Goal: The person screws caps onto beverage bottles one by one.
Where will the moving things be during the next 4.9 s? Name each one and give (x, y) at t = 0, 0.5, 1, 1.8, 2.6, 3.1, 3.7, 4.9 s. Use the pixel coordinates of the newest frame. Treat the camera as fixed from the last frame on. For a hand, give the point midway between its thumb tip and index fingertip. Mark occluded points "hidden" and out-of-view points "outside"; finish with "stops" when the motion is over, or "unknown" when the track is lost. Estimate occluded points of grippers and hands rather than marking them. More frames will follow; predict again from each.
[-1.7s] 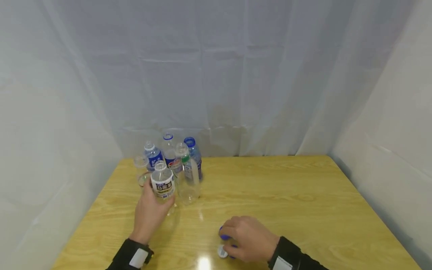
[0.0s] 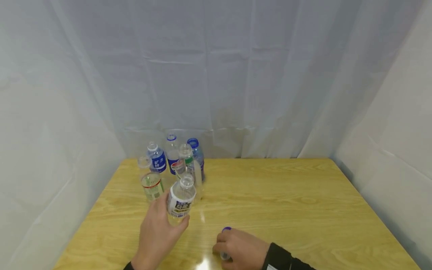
clear bottle with white label: (179, 208) (186, 212) (190, 214) (196, 217) (201, 220) (206, 225) (208, 229) (208, 231)
small white bottle cap: (225, 256) (225, 256) (225, 248) (232, 226) (237, 209) (235, 207) (233, 217) (235, 218)
left hand: (176, 202) (182, 206) (186, 208) (191, 211) (196, 215) (200, 220) (203, 224) (204, 225)
right hand: (212, 254) (212, 254) (212, 247) (222, 227) (228, 210) (225, 205) (223, 215) (225, 217)

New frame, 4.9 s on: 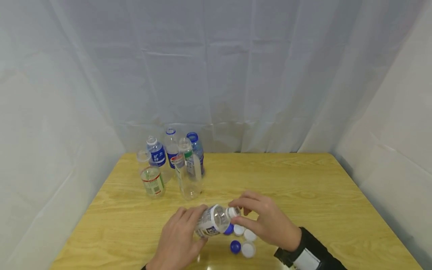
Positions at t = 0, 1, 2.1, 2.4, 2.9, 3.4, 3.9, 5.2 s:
clear bottle with white label: (207, 225) (209, 230) (210, 228) (210, 229) (211, 229) stops
small white bottle cap: (234, 212) (235, 217) (237, 212) (237, 214) (239, 213) stops
left hand: (203, 219) (205, 225) (206, 223) stops
right hand: (224, 212) (226, 216) (228, 212) (229, 215) (228, 211) (230, 213) (236, 217) (234, 216)

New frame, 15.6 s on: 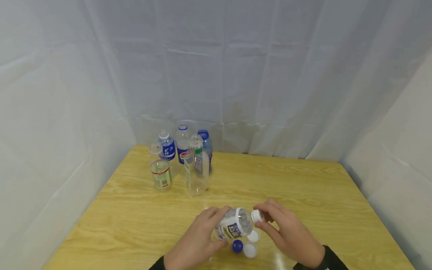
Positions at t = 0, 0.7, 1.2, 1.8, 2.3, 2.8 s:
clear bottle with white label: (229, 227) (230, 221) (247, 203) (287, 180) (309, 174) (321, 173)
small white bottle cap: (258, 216) (256, 209) (275, 188) (311, 163) (326, 154) (335, 153)
left hand: (224, 221) (223, 219) (224, 212) (215, 211) (210, 213) (207, 211)
right hand: (247, 214) (246, 207) (265, 185) (299, 161) (313, 151) (322, 150)

